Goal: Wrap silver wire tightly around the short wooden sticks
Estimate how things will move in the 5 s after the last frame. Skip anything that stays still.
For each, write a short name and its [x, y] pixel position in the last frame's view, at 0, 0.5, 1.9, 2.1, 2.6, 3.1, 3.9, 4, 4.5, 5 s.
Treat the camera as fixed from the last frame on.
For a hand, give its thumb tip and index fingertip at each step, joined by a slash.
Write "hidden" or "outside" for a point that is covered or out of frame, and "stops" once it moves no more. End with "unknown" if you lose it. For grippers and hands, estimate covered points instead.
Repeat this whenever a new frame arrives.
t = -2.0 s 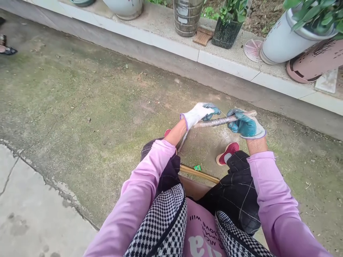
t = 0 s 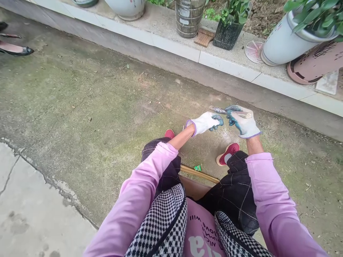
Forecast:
short wooden stick wrapped with silver wire: [227, 112] [226, 122] [226, 122] [229, 119] [230, 111] [226, 122] [228, 120] [230, 120] [221, 156] [207, 174]
left hand: [221, 125]/[221, 125] [217, 117]/[219, 118] [220, 118]/[221, 119] [222, 119]/[223, 118] [222, 120]/[221, 119] [215, 119]/[216, 120] [218, 118]/[219, 118] [218, 122]/[219, 122] [211, 141]/[201, 148] [204, 162]/[196, 163]
right hand: [225, 112]/[227, 112] [226, 118]/[227, 121] [230, 115]/[231, 119] [237, 111]/[234, 114] [229, 110]/[230, 110] [227, 118]/[230, 121] [238, 113]/[233, 116] [241, 117]/[235, 119] [224, 168]/[221, 150] [211, 191]/[210, 178]

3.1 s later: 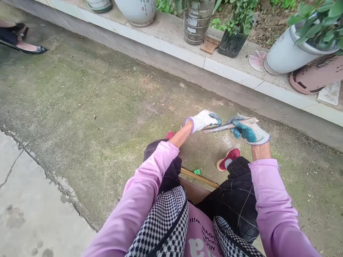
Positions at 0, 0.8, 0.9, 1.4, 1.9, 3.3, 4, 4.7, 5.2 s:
short wooden stick wrapped with silver wire: [229, 126] [231, 124] [233, 124] [223, 159] [208, 176] [207, 156] [210, 149] [210, 153] [212, 144]
left hand: [218, 123]/[219, 124] [221, 122]/[222, 122] [221, 125]/[221, 126] [213, 144]/[203, 150] [205, 164]/[197, 165] [207, 160]/[204, 160] [201, 155]/[202, 156] [201, 154]/[201, 154] [201, 160]/[202, 159]
right hand: [230, 122]/[233, 125] [242, 117]/[236, 121] [244, 121]/[238, 123] [225, 171]/[223, 154] [211, 193]/[210, 180] [208, 168]/[208, 162] [214, 155]/[214, 154] [211, 161]/[210, 157] [214, 152]/[213, 149]

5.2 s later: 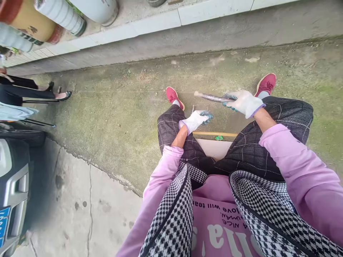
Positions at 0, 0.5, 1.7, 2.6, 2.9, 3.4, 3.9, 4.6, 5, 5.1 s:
short wooden stick wrapped with silver wire: [217, 99] [219, 121] [214, 108] [217, 120] [216, 105] [221, 113] [222, 120] [212, 71] stops
left hand: [211, 118]/[211, 117] [208, 113]/[205, 112] [209, 116]/[214, 114] [208, 112]/[206, 111] [212, 116]/[211, 115] [207, 116]/[209, 116] [208, 115]/[208, 113] [211, 73]/[207, 77] [211, 62]/[208, 69] [211, 64]/[208, 71]
right hand: [222, 105]/[221, 104] [227, 122]/[229, 123] [209, 112]/[215, 114] [223, 126]/[223, 123] [220, 113]/[217, 109] [230, 117]/[228, 116] [229, 125]/[230, 123] [215, 82]/[211, 76] [211, 71]/[211, 76] [210, 70]/[213, 79]

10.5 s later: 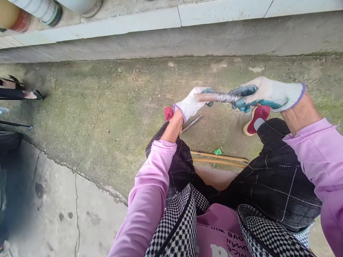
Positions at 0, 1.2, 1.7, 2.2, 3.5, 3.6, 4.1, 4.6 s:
short wooden stick wrapped with silver wire: [226, 98] [223, 90] [239, 68] [222, 116] [227, 96] [230, 81] [229, 101] [225, 109]
left hand: [216, 97]/[215, 100] [221, 78]/[219, 88] [222, 108]/[227, 111] [208, 91]/[208, 94] unknown
right hand: [229, 103]/[226, 100] [216, 100]/[217, 97] [240, 81]/[240, 71] [232, 122]/[227, 122] [233, 109]/[228, 102] [234, 97]/[231, 90] [237, 106]/[237, 105] [231, 116]/[224, 113]

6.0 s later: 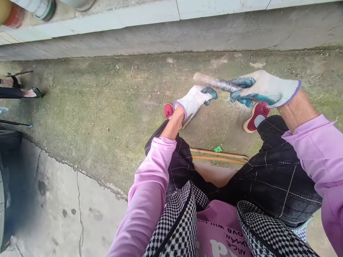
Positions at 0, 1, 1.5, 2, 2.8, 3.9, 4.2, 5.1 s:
short wooden stick wrapped with silver wire: [226, 86] [228, 103] [222, 102] [230, 74] [224, 100] [223, 105] [223, 93] [225, 107]
left hand: [213, 96]/[214, 97] [210, 97]/[212, 95] [210, 88]/[209, 86] [218, 99]/[219, 98] [209, 92]/[208, 91] [214, 94]/[212, 93] [212, 94]/[212, 92] [209, 94]/[213, 94]
right hand: [233, 99]/[223, 91] [236, 107]/[234, 108] [226, 112]/[219, 105] [232, 89]/[230, 84] [229, 107]/[221, 103] [229, 114]/[224, 110] [232, 106]/[223, 97] [236, 114]/[232, 108]

